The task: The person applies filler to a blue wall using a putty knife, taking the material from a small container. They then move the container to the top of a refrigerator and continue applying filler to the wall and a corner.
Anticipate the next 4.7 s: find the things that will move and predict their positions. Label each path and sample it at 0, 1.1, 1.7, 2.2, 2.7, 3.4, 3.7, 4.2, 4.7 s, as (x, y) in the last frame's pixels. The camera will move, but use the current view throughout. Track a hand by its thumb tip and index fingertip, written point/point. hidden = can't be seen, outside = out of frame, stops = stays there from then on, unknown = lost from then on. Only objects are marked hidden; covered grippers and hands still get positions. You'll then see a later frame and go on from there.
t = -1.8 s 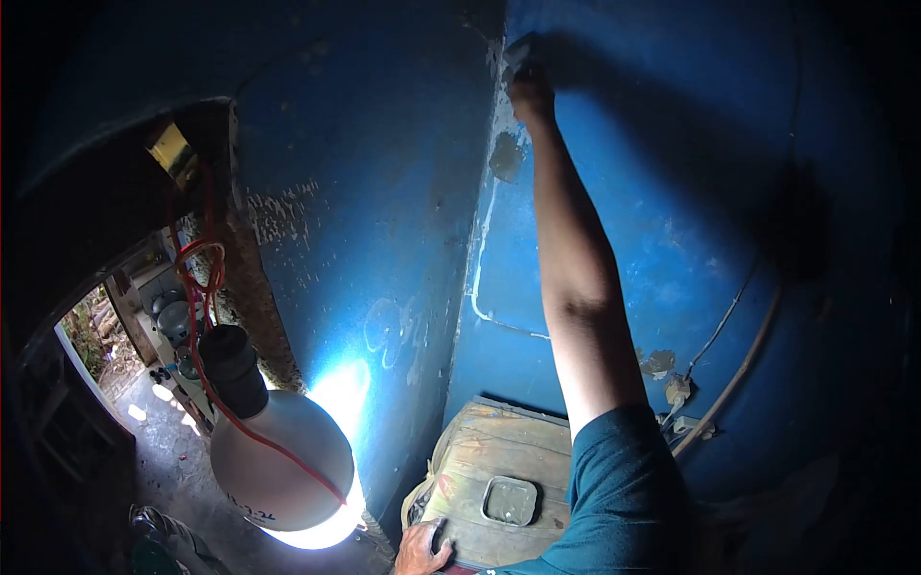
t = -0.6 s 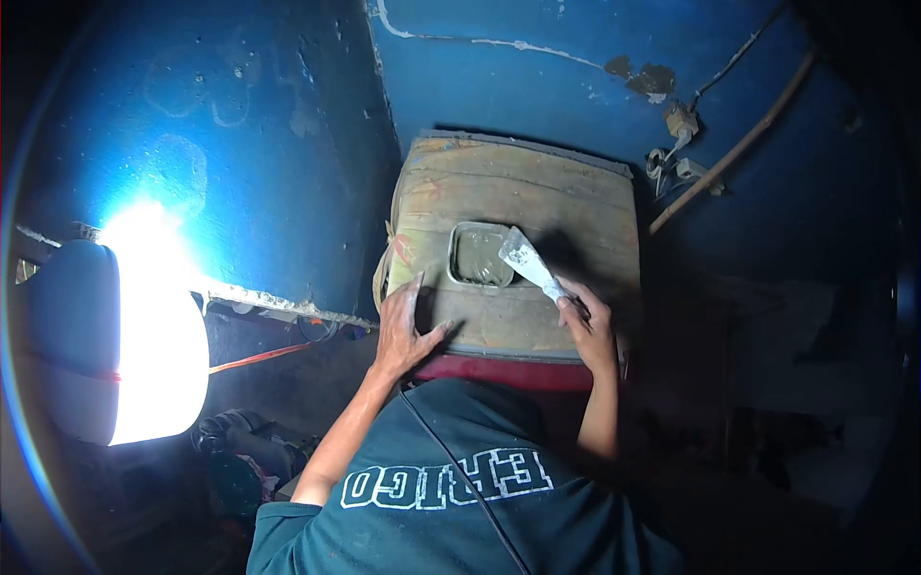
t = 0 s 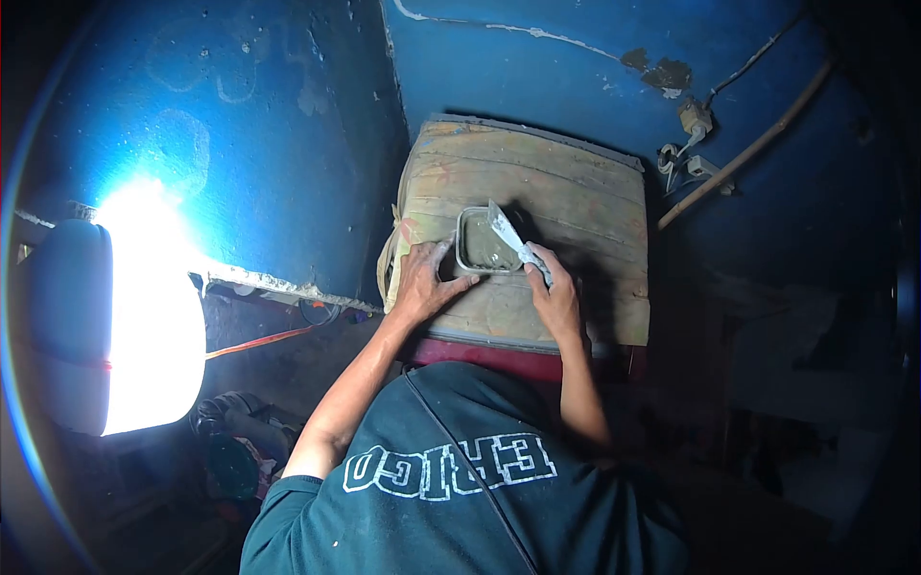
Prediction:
metal putty knife: (515, 241) (502, 254) (516, 259) (531, 8) hidden hidden hidden hidden hidden
left hand: (475, 282)/(449, 235) (476, 278)/(453, 232) (476, 279)/(454, 232) (450, 310)/(440, 268) (445, 304)/(431, 261) stops
right hand: (529, 266)/(531, 246) (521, 277)/(521, 259) (541, 279)/(532, 267) (582, 54)/(551, 32) unknown

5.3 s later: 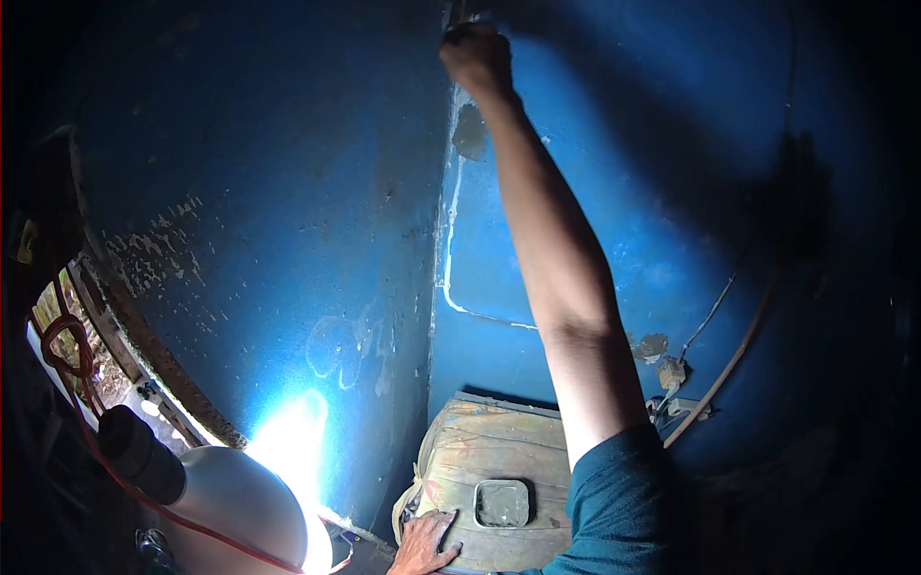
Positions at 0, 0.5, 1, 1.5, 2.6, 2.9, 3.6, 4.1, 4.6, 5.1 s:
metal putty knife: (468, 24) (493, 27) (480, 38) (474, 26) (471, 60) (488, 27) (495, 39) (511, 73) (498, 40) (480, 132)
right hand: (451, 39)/(450, 41) (498, 28)/(500, 32) (491, 31)/(489, 31) (475, 34)/(470, 36) (474, 70)/(470, 66) (486, 29)/(481, 24) (516, 68)/(505, 38) (543, 120)/(525, 84) (512, 73)/(505, 41) (471, 187)/(476, 182)

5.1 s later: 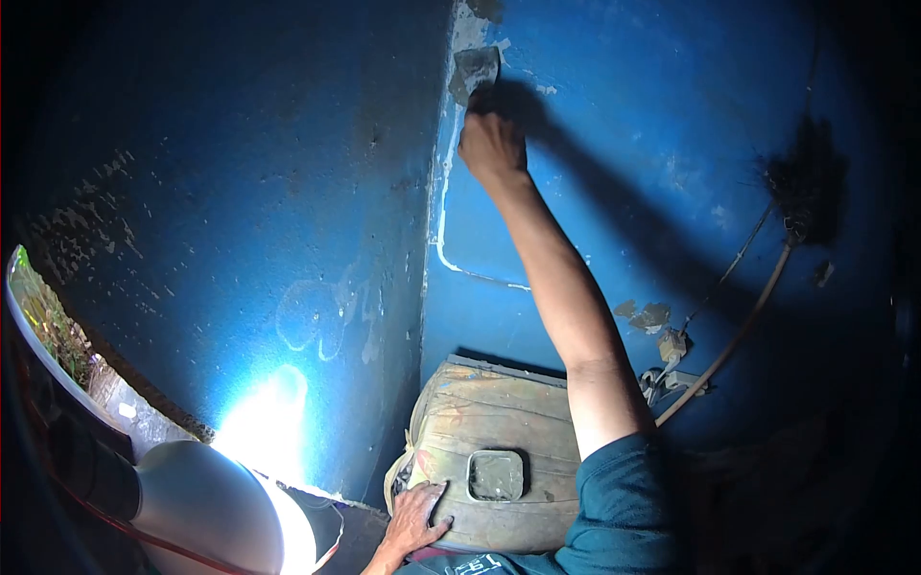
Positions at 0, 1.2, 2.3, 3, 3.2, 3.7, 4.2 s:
metal putty knife: (479, 78) (584, 529) (613, 393) (577, 310) (502, 293) (603, 326) (611, 325)
left hand: (451, 521)/(442, 487) (451, 527)/(451, 497) (450, 537)/(447, 512) (453, 533)/(447, 504) stops
right hand: (469, 136)/(474, 132) (582, 552)/(576, 544) (618, 417)/(614, 410) (585, 323)/(586, 318) (513, 305)/(517, 299) (609, 337)/(609, 334) (619, 336)/(618, 334)

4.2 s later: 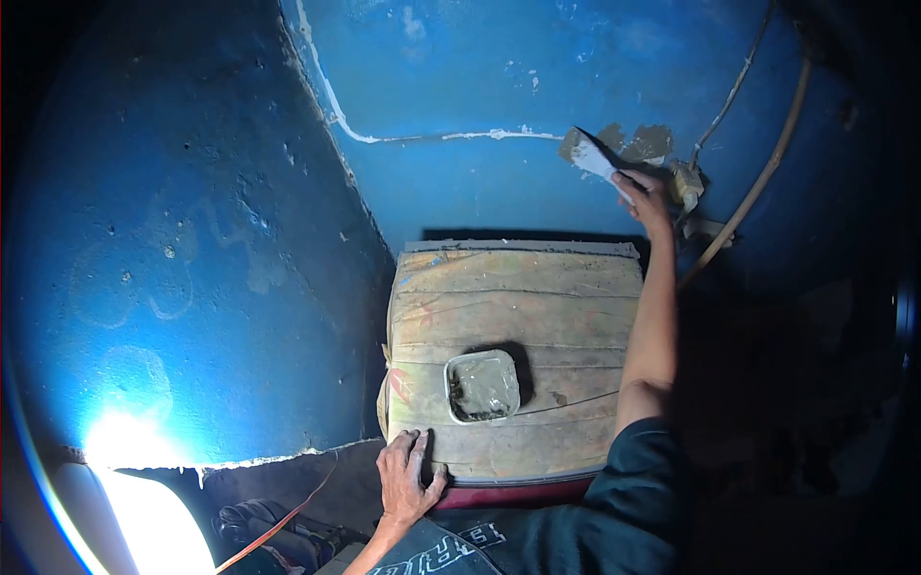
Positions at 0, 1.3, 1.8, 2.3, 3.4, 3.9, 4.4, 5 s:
metal putty knife: (596, 161) (606, 103) (492, 89) (592, 105) (469, 92) outside outside outside
right hand: (610, 174)/(608, 172) (623, 118)/(626, 115) (522, 102)/(531, 97) (620, 123)/(624, 124) (493, 98)/(505, 92) outside outside outside

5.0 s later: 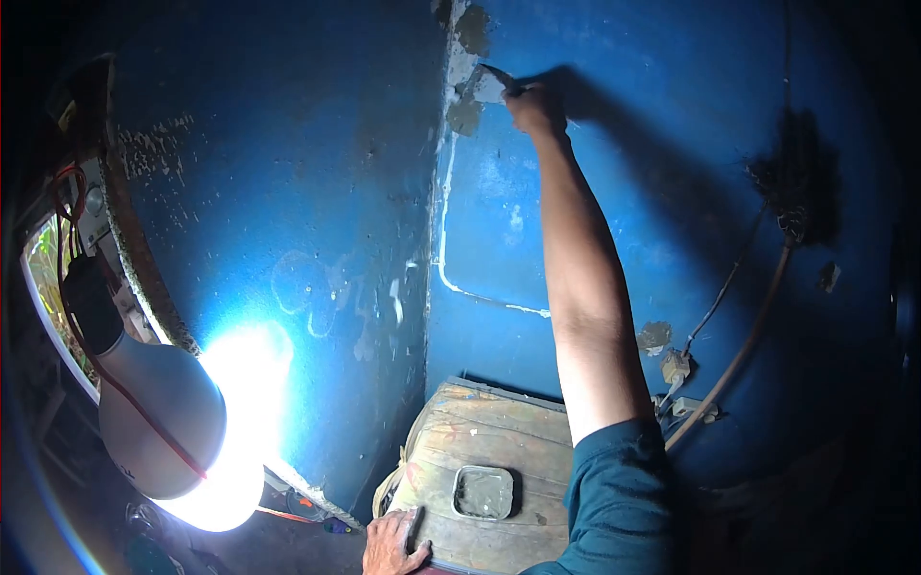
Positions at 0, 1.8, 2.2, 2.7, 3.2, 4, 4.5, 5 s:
metal putty knife: (495, 88) (499, 73) (565, 102) (592, 137) (535, 67) (507, 52) (535, 94) (612, 197)
right hand: (508, 95)/(522, 99) (513, 79)/(516, 74) (576, 119)/(584, 107) (599, 162)/(601, 141) (544, 87)/(542, 73) (514, 69)/(511, 58) (540, 118)/(538, 100) (612, 221)/(614, 200)

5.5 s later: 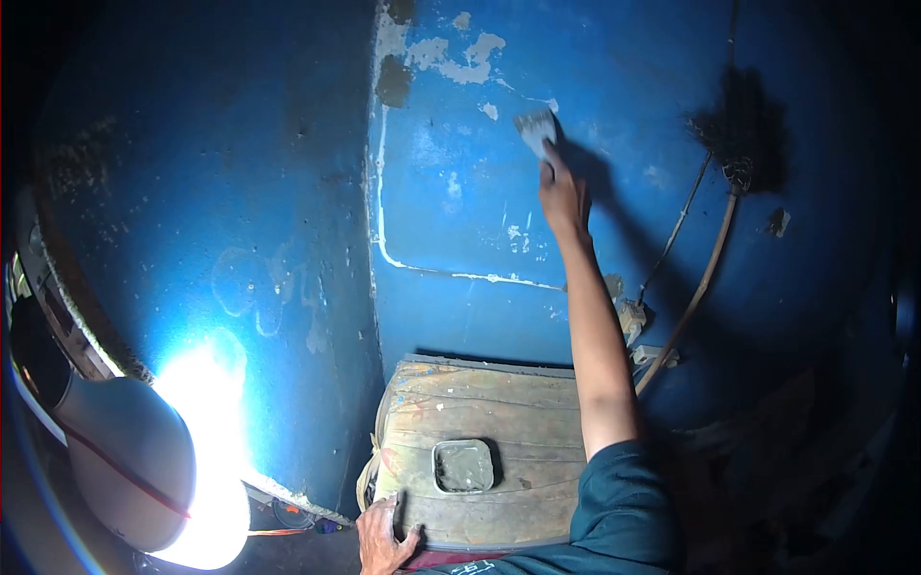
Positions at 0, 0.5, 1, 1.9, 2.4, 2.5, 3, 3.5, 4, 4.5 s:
metal putty knife: (541, 138) (529, 117) (592, 192) (609, 171) (599, 133) (612, 146) (518, 96) (600, 166) (597, 166) (590, 155)
right hand: (543, 162)/(545, 141) (536, 145)/(538, 124) (593, 221)/(599, 197) (618, 201)/(619, 180) (612, 161)/(610, 140) (622, 175)/(619, 152) (546, 120)/(537, 101) (607, 192)/(607, 171) (605, 195)/(605, 171) (593, 184)/(593, 163)

